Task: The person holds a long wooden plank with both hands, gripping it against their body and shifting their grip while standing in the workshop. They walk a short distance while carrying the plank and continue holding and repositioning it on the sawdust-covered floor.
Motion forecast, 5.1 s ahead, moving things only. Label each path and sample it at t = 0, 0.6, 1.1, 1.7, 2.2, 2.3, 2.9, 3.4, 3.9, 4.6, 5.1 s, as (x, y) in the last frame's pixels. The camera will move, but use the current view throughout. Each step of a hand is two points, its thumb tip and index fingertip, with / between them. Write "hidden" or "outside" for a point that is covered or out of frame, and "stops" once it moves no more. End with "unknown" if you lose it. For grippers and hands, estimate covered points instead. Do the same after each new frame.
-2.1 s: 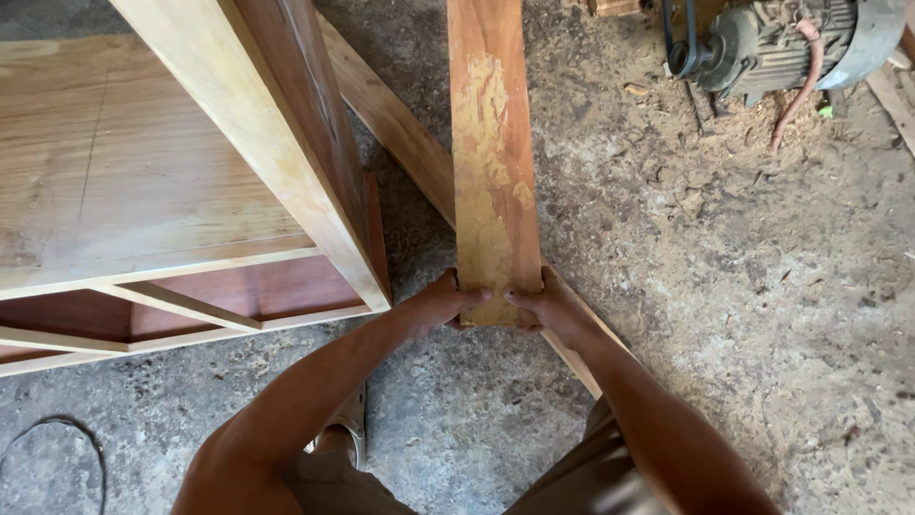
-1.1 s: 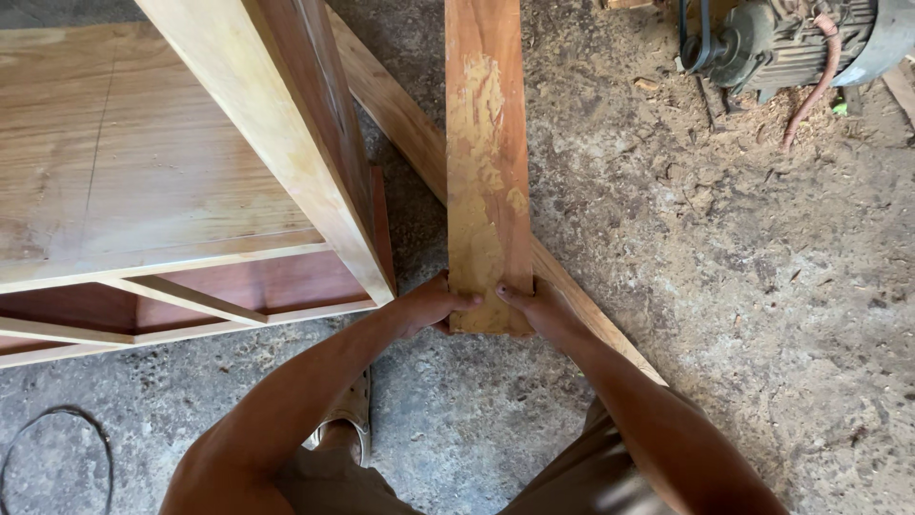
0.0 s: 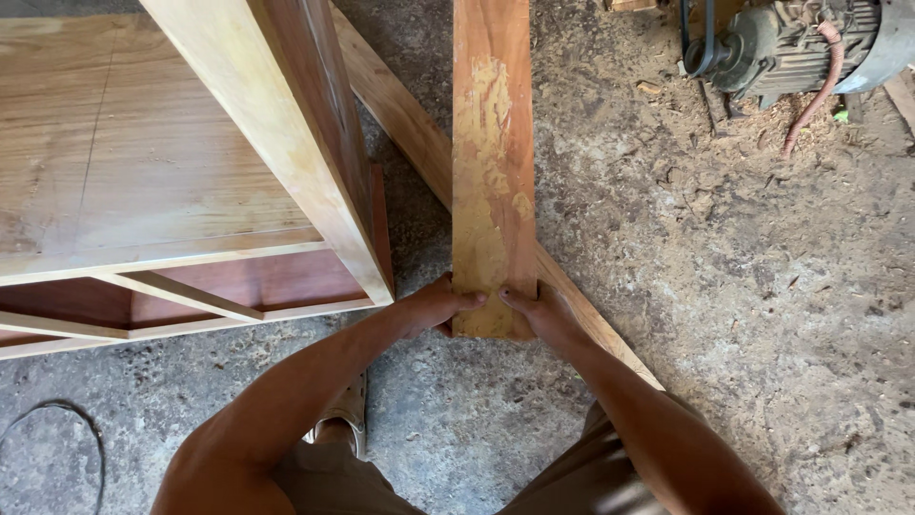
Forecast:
long wooden plank: (493, 169) (495, 166) (494, 159) (503, 169) (497, 170) (498, 172) (494, 181) (487, 174) (484, 176) (485, 171) (460, 173)
left hand: (486, 296)/(477, 281) (485, 282)/(476, 274) (480, 276)/(473, 273) (491, 299)/(487, 294) (483, 298)/(479, 291) (484, 296)/(479, 291) (486, 305)/(482, 310) (480, 281)/(477, 285) (477, 281)/(473, 284) (480, 278)/(477, 279) (447, 280)/(453, 283)
right hand: (503, 290)/(508, 283) (508, 278)/(512, 274) (511, 272)/(515, 266) (516, 293)/(519, 279) (507, 293)/(511, 278) (507, 293)/(512, 280) (506, 307)/(511, 292) (495, 296)/(501, 284) (491, 296)/(496, 283) (492, 293)/(500, 280) (464, 299)/(470, 287)

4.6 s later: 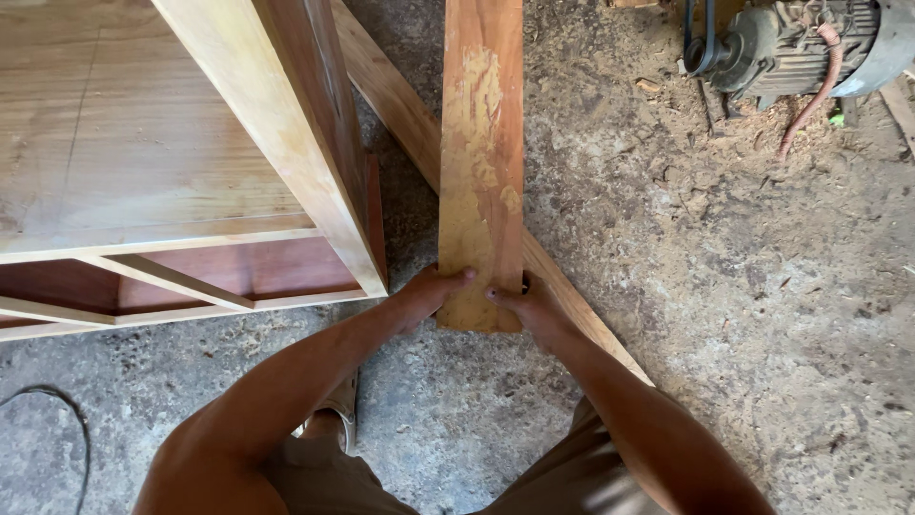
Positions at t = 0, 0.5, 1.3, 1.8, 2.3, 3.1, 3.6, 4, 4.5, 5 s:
long wooden plank: (482, 163) (457, 164) (473, 283) (465, 292) (486, 153) (486, 139) (494, 191) (500, 167) (519, 141) (503, 167)
left hand: (474, 271)/(471, 272) (441, 272)/(446, 276) (469, 275)/(470, 268) (459, 315)/(469, 314) (489, 230)/(485, 229) (476, 260)/(475, 259) (478, 337)/(478, 338) (489, 296)/(484, 295) (506, 248)/(496, 251) (499, 297)/(492, 293)
right hand: (486, 286)/(494, 273) (457, 291)/(464, 280) (473, 260)/(479, 254) (472, 262)/(477, 259) (507, 248)/(509, 247) (493, 261)/(499, 254) (494, 330)/(497, 313) (503, 292)/(512, 280) (534, 245)/(540, 245) (520, 295)/(519, 284)

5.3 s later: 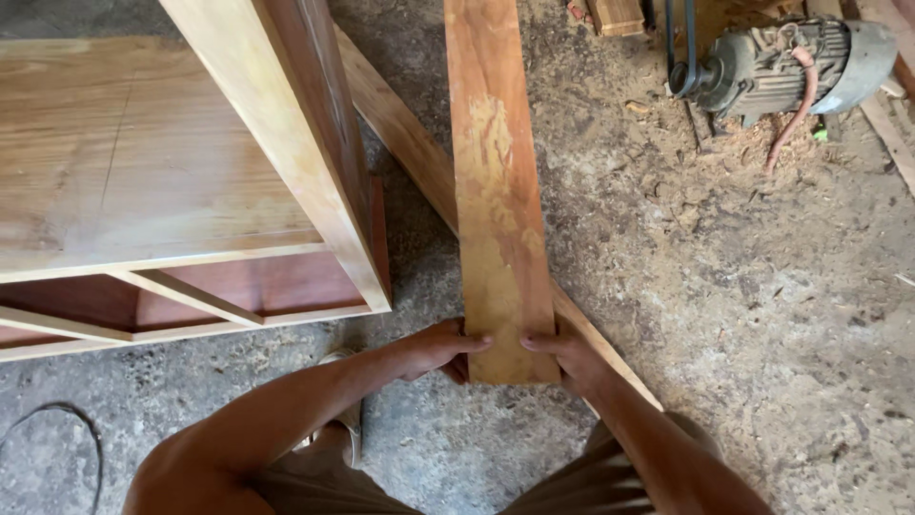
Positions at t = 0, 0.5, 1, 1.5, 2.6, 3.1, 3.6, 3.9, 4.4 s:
long wooden plank: (496, 197) (518, 189) outside outside outside outside outside outside outside
left hand: (491, 334)/(491, 345) (500, 168)/(496, 191) outside outside outside outside outside outside outside
right hand: (522, 336)/(509, 310) (560, 409)/(552, 368) (796, 176)/(713, 161) outside outside outside outside outside outside

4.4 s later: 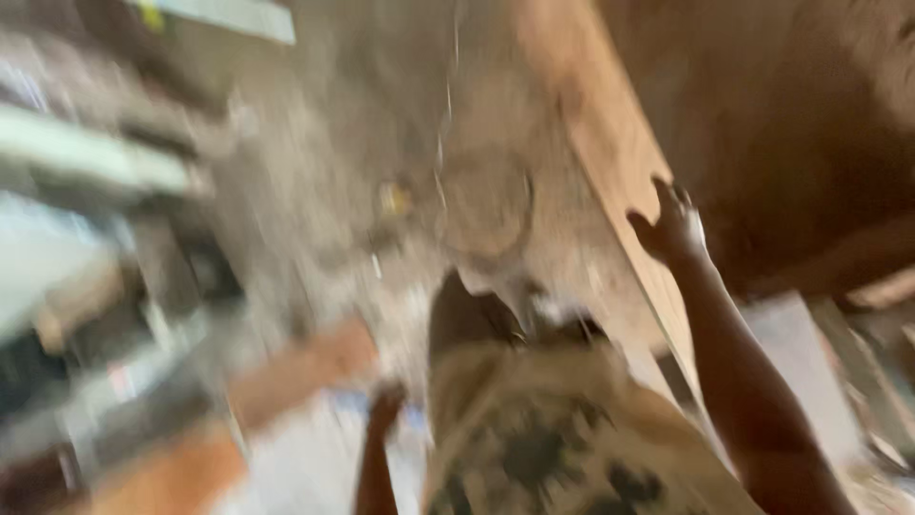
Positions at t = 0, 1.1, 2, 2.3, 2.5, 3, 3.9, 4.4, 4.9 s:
long wooden plank: (612, 150) (623, 111) outside outside outside outside outside outside outside
left hand: (406, 371)/(399, 363) outside outside outside outside outside outside outside outside
right hand: (632, 208)/(661, 170) (553, 93)/(547, 118) outside outside outside outside outside outside outside

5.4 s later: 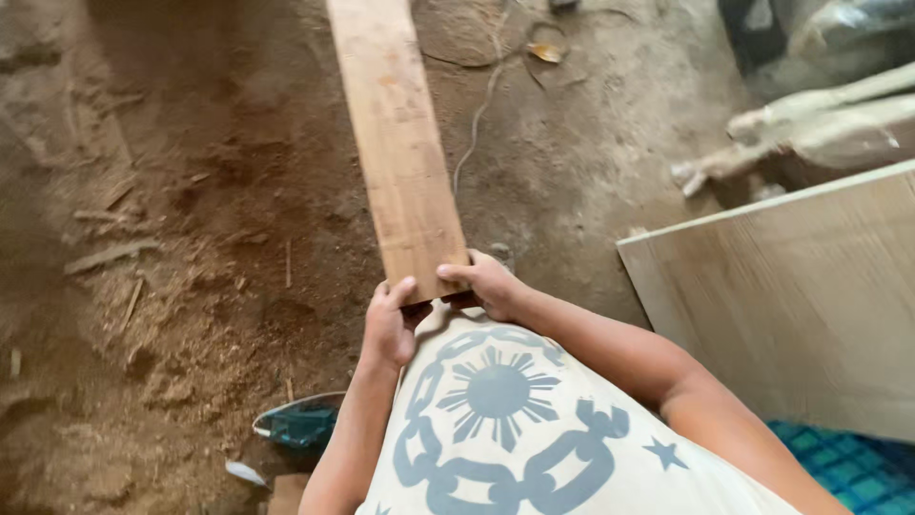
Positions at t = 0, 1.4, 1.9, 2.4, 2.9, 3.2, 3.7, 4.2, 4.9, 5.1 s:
long wooden plank: (399, 147) (379, 82) (372, 62) (375, 74) (380, 80) (386, 100) (400, 100) (406, 79) (406, 84) (404, 91)
left hand: (408, 281)/(407, 275) (378, 269)/(410, 265) (386, 261)/(412, 254) (388, 266)/(414, 262) (391, 267)/(419, 262) (393, 269)/(419, 264) (414, 260)/(442, 257) (428, 257)/(452, 261) stops
right hand: (443, 269)/(442, 262) (443, 266)/(443, 258) (442, 257)/(439, 247) (446, 261)/(446, 256) (449, 262)/(450, 255) (449, 264)/(451, 257) (473, 254)/(466, 249) (488, 252)/(482, 247) (485, 253)/(480, 246) (480, 257)/(477, 250)

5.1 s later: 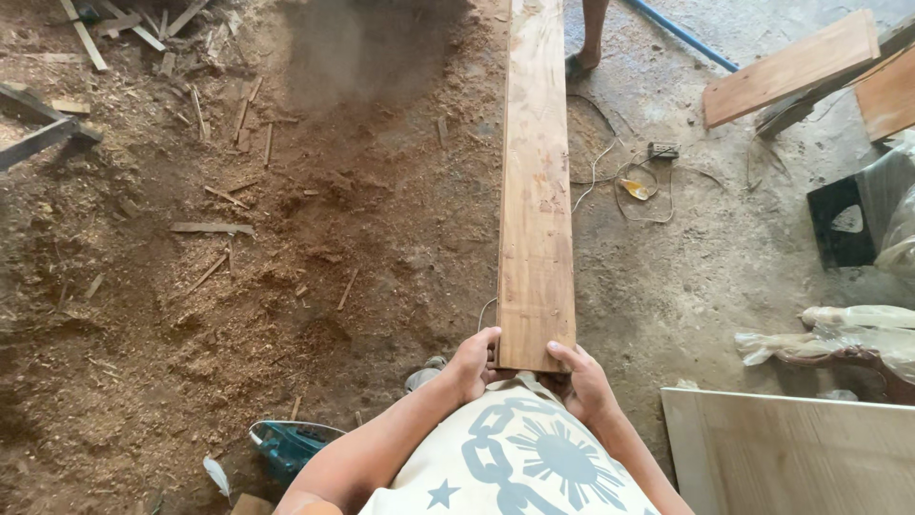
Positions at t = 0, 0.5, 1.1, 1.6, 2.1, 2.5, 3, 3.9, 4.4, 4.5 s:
long wooden plank: (536, 186) (541, 190) (546, 194) (538, 198) (542, 197) (542, 200) (539, 199) (546, 204) (539, 195) (538, 198)
left hand: (496, 329)/(516, 340) (504, 331)/(522, 341) (511, 334)/(527, 344) (500, 333)/(517, 342) (515, 337)/(518, 340) (521, 341)/(523, 341) (513, 339)/(510, 341) (528, 344)/(523, 346) (517, 338)/(513, 336) (518, 340)/(513, 339)

